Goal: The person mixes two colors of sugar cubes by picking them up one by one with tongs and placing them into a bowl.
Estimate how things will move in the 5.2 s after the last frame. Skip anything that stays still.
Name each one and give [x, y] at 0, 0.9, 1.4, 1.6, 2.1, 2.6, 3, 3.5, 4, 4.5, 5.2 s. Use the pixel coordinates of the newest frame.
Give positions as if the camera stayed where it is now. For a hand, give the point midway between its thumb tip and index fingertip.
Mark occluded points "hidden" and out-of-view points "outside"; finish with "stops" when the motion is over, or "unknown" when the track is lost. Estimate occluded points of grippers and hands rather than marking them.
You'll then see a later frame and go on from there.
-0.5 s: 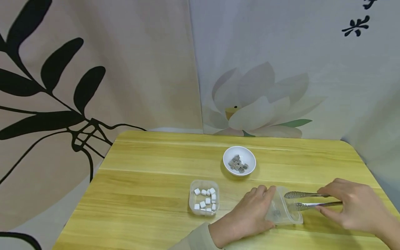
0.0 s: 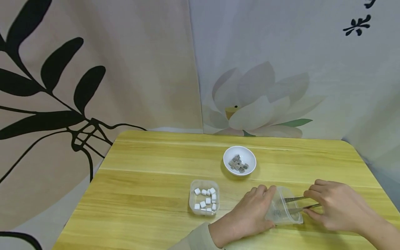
metal tongs: [304, 203] [302, 201] [313, 197] [317, 194] [301, 168] [273, 154] [287, 159] [309, 178] [313, 197] [301, 204] [298, 202]
brown sugar cube: hidden hidden hidden [286, 191] [272, 165] [243, 162] stops
right hand: [301, 206] [300, 204] [313, 200] [317, 198] [303, 173] [274, 156] [286, 161] [308, 181] [311, 198] [297, 207] [296, 205]

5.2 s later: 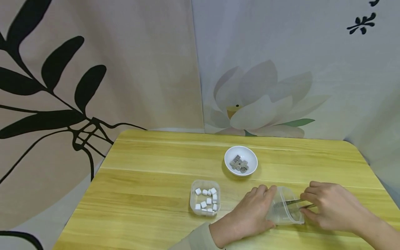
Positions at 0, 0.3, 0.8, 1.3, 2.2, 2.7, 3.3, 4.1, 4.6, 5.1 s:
metal tongs: [299, 204] [304, 199] [315, 195] [319, 191] [312, 183] [292, 163] [275, 154] [275, 162] [270, 170] [270, 174]
brown sugar cube: hidden hidden [287, 193] [290, 188] [284, 179] [266, 159] hidden hidden hidden hidden
left hand: [272, 207] [271, 206] [271, 206] [266, 210] [264, 212] [255, 199] [231, 186] [198, 190] [194, 193] [197, 195]
right hand: [297, 207] [302, 202] [315, 196] [321, 195] [313, 186] [292, 166] [274, 156] [274, 163] [271, 171] [269, 177]

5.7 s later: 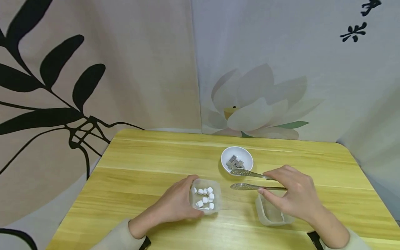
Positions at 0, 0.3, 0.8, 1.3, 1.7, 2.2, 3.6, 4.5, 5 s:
metal tongs: [258, 181] [254, 185] [251, 186] [242, 187] [233, 189] [227, 189] [238, 185] [260, 160] [255, 169]
white sugar cube: hidden hidden hidden hidden hidden hidden [216, 185] [237, 162] [226, 164]
right hand: [257, 183] [253, 186] [249, 187] [240, 188] [236, 188] [232, 185] [241, 185] [262, 163] [258, 173]

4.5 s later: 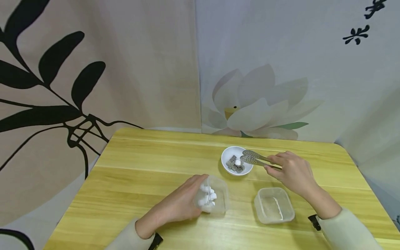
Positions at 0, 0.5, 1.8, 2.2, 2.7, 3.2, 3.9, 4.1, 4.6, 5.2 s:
metal tongs: [261, 160] [256, 170] [227, 195] [233, 190] [244, 178] [258, 160] [253, 168] [249, 178] [230, 193] [222, 198]
white sugar cube: [238, 162] [227, 165] stops
white sugar cube: hidden hidden hidden [213, 191] [224, 177] [238, 159] [235, 164] [235, 166] [233, 170] [233, 170]
right hand: [263, 163] [259, 173] [234, 194] [237, 192] [247, 179] [261, 165] [257, 171] [251, 179] [234, 195] [223, 198]

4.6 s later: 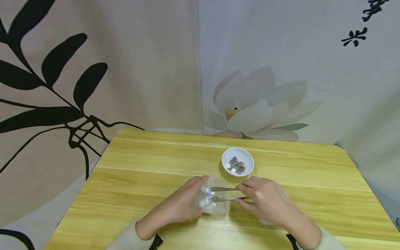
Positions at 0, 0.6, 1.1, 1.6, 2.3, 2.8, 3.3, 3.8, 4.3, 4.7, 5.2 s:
metal tongs: [230, 194] [223, 198] [225, 195] [238, 181] [260, 160] [260, 162] [248, 175] [235, 191] [230, 198] stops
white sugar cube: hidden hidden hidden [217, 181] [240, 163] [237, 173] stops
right hand: [234, 195] [224, 199] [228, 195] [242, 182] [261, 163] [262, 166] [251, 176] [237, 191] [231, 200] stops

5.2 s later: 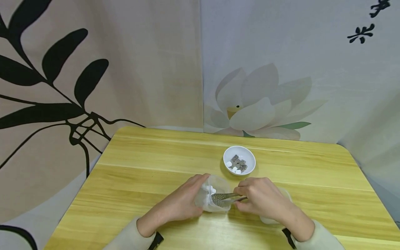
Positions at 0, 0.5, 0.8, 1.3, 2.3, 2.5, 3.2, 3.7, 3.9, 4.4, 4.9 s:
metal tongs: [231, 198] [231, 195] [232, 197] [229, 199] [253, 166] [259, 159] [256, 164] [245, 180] [237, 185] [223, 188] [223, 188]
right hand: [233, 199] [234, 198] [233, 198] [230, 198] [255, 168] [262, 162] [262, 169] [247, 181] [239, 186] [226, 189] [226, 190]

